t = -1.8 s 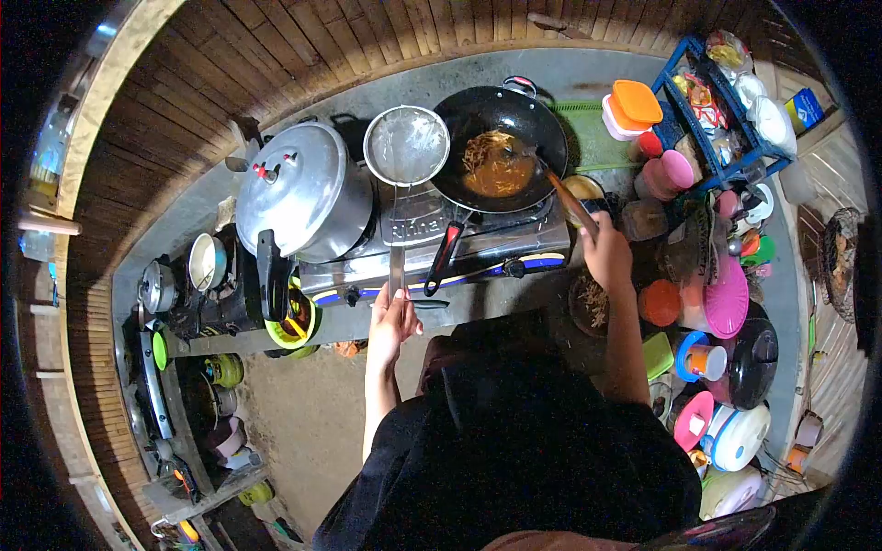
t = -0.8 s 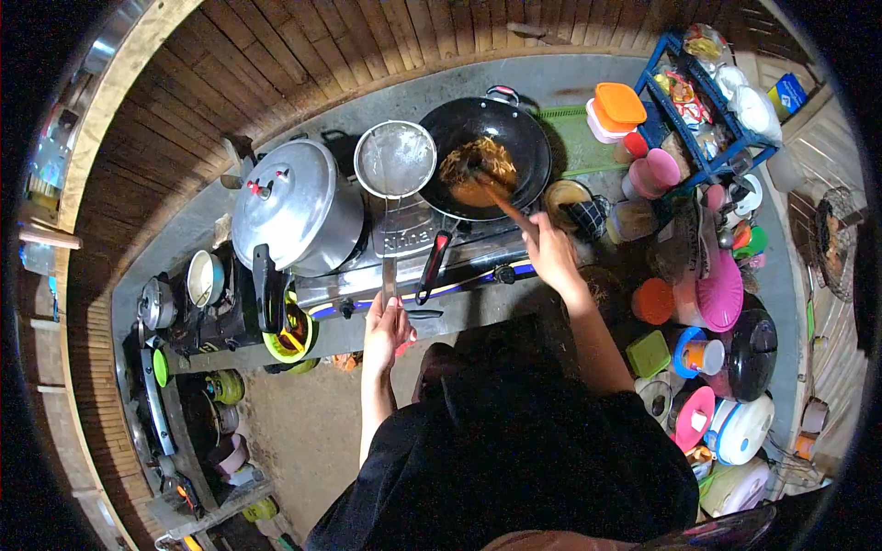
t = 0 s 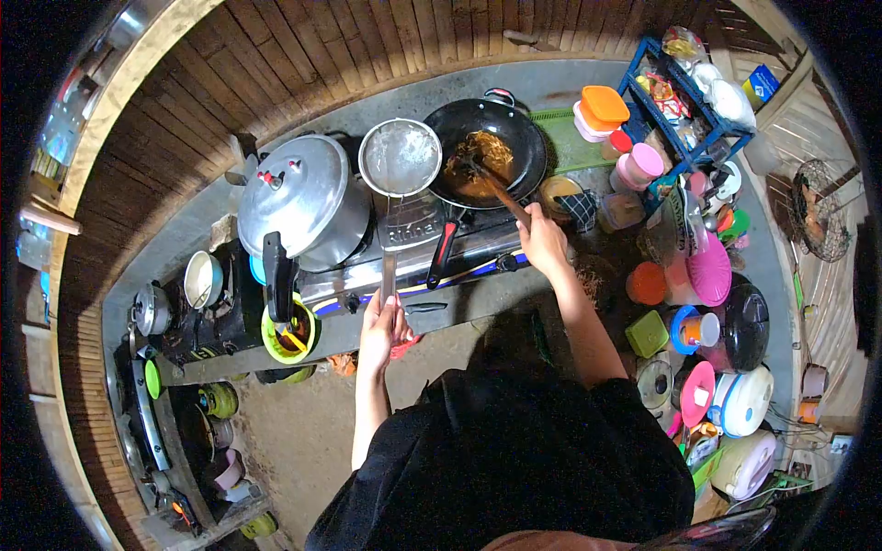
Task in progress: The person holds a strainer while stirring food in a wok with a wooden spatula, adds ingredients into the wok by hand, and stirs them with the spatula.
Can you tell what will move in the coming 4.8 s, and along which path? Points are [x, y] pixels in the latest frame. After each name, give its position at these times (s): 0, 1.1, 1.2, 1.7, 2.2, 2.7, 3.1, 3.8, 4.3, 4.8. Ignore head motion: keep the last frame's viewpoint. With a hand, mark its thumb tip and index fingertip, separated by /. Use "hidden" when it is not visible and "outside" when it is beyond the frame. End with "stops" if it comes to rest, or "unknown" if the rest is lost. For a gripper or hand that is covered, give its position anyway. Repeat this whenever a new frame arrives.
metal mesh strainer: [400, 163] [399, 152] [398, 154] [412, 146] [396, 148] [393, 145] [397, 137] [389, 147] [402, 146] [398, 147]
wooden-handled spatula: [502, 194] [532, 206] [548, 206] [507, 181] [531, 172] [530, 197] [532, 195] [544, 191] [516, 166] [530, 208]
left hand: [393, 292]/[401, 297] [405, 274]/[411, 280] [405, 275]/[411, 281] [412, 268]/[418, 274] [402, 266]/[409, 271] [399, 261]/[405, 269] [400, 256]/[407, 263] [397, 264]/[404, 269] stops
right hand: [522, 219]/[531, 207] [563, 233]/[569, 218] [571, 231]/[576, 216] [527, 203]/[533, 190] [551, 198]/[558, 186] [564, 223]/[567, 205] [562, 218]/[567, 200] [575, 210]/[578, 194] [533, 191]/[539, 176] [562, 239]/[570, 224]

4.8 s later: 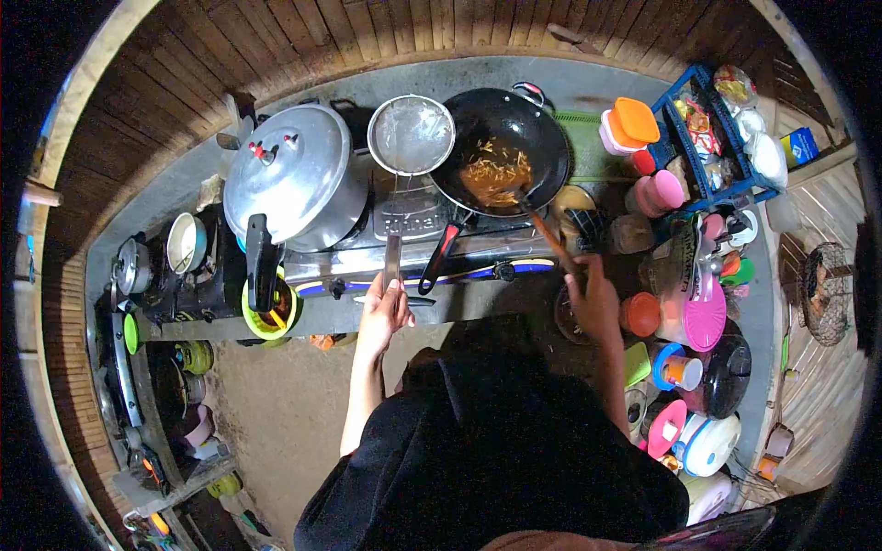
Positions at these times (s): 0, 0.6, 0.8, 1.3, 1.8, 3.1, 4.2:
metal mesh strainer: [411, 141] [421, 141] [417, 142] [428, 146] [427, 134] [432, 143] [426, 143]
wooden-handled spatula: [544, 231] [548, 180] [550, 188] [550, 234] [536, 180] [555, 190] [559, 220]
left hand: [395, 275]/[402, 282] [403, 279]/[410, 284] [401, 276]/[410, 281] [408, 277]/[414, 284] stops
right hand: [572, 272]/[583, 258] [561, 211]/[571, 199] [562, 219]/[573, 206] [577, 271]/[584, 255] [551, 215]/[562, 201] [568, 221]/[578, 207] [572, 256]/[581, 240]

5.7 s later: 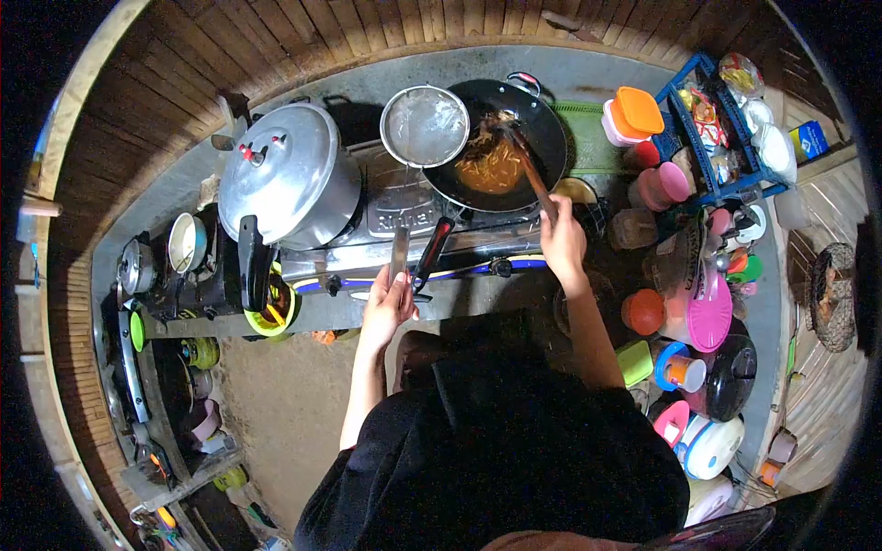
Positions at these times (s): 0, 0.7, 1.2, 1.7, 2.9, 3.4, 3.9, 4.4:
metal mesh strainer: [423, 132] [402, 140] [406, 144] [402, 152] [418, 147] [414, 147] [414, 144] [403, 151]
wooden-handled spatula: [532, 172] [546, 239] [526, 177] [538, 241] [504, 204] [554, 232] [513, 230] [527, 181]
left hand: [403, 268]/[409, 275] [392, 274]/[399, 281] [392, 286]/[399, 290] [390, 289]/[399, 296] [398, 285]/[406, 292] [395, 283]/[402, 291] [395, 286]/[403, 292] [392, 293]/[400, 297]
right hand: [546, 210]/[556, 195] [566, 284]/[575, 265] [538, 205]/[545, 190] [554, 278]/[564, 258] [517, 232]/[527, 215] [563, 267]/[575, 252] [531, 271]/[544, 252] [539, 214]/[552, 198]

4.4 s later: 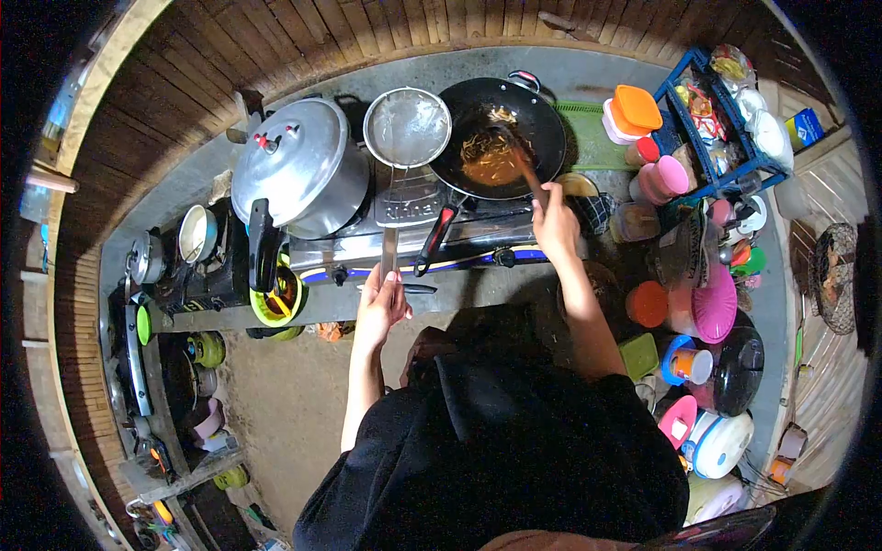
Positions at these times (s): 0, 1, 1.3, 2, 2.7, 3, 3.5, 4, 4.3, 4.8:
metal mesh strainer: [407, 134] [410, 131] [403, 133] [381, 126] [371, 122] [360, 126] [369, 126] [380, 149] [400, 132] [384, 103]
wooden-handled spatula: [525, 167] [505, 186] [530, 229] [508, 165] [479, 194] [523, 180] [490, 208] [541, 182] [524, 224] [512, 159]
left hand: [394, 266]/[401, 271] [395, 259]/[401, 266] [383, 257]/[389, 264] [351, 243]/[356, 253] [340, 231]/[346, 242] [338, 240]/[343, 249] [358, 252]/[366, 259] [372, 289]/[379, 296] [376, 260]/[383, 267] [354, 227]/[361, 234]
right hand: [537, 198]/[549, 183] [523, 215]/[533, 198] [550, 269]/[562, 252] [515, 193]/[529, 181] [478, 210]/[495, 197] [532, 211]/[547, 198] [510, 252]/[523, 235] [551, 214]/[564, 200] [536, 272]/[549, 255] [519, 191]/[531, 178]

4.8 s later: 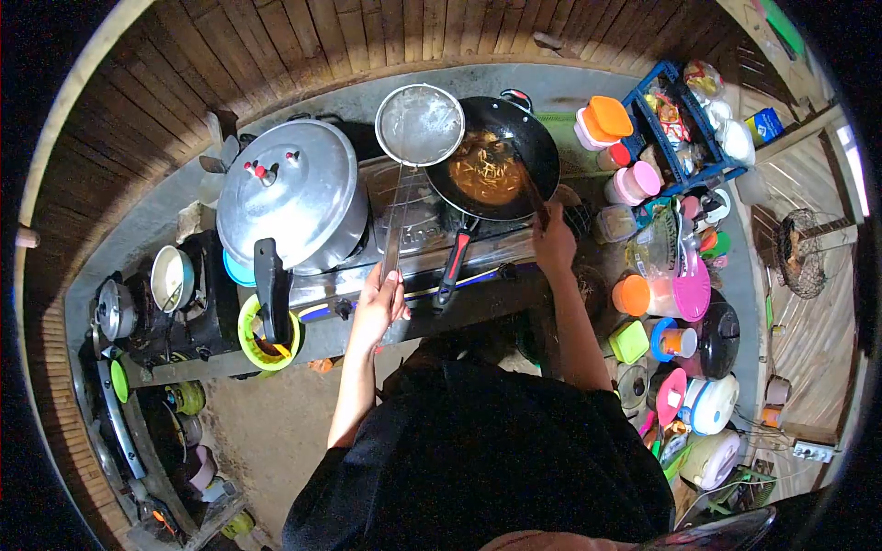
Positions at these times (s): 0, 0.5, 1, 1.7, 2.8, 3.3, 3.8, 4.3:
metal mesh strainer: [419, 131] [424, 131] [428, 130] [414, 135] [417, 137] [409, 143] [403, 149] [429, 160]
wooden-handled spatula: [529, 185] [499, 231] [535, 224] [541, 202] [521, 247] [527, 197] [510, 236] [541, 196]
left hand: [395, 266]/[402, 272] [395, 253]/[400, 261] [395, 252]/[400, 260] [403, 271]/[410, 276] [387, 268]/[393, 276] [379, 278]/[386, 283] [393, 289]/[401, 295] [423, 304]/[430, 308]
right hand: [537, 215]/[548, 202] [510, 267]/[524, 250] [542, 260]/[556, 249] [550, 234]/[562, 220] [528, 287]/[543, 271] [532, 227]/[544, 216] [526, 278]/[537, 261] [553, 229]/[560, 217]

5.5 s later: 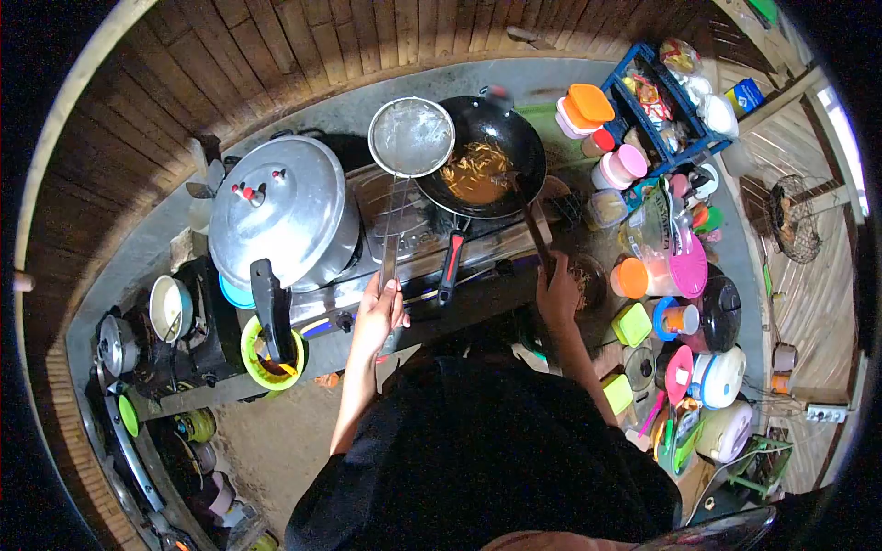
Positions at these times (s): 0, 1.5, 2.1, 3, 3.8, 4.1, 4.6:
metal mesh strainer: [411, 143] [405, 162] [426, 177] [398, 165] [401, 160] [396, 157] [432, 152]
wooden-handled spatula: [533, 227] [493, 218] [551, 232] [534, 208] [503, 187] [536, 221] [508, 199]
left hand: [392, 274]/[399, 282] [407, 307]/[414, 311] [429, 327]/[434, 331] [395, 313]/[403, 319] [390, 300]/[396, 305] [397, 297]/[405, 301] [436, 295]/[442, 298]
right hand: [544, 265]/[556, 251] [510, 254]/[518, 238] [561, 266]/[569, 250] [544, 240]/[554, 226] [511, 218]/[522, 202] [548, 257]/[561, 241] [524, 231]/[529, 216]

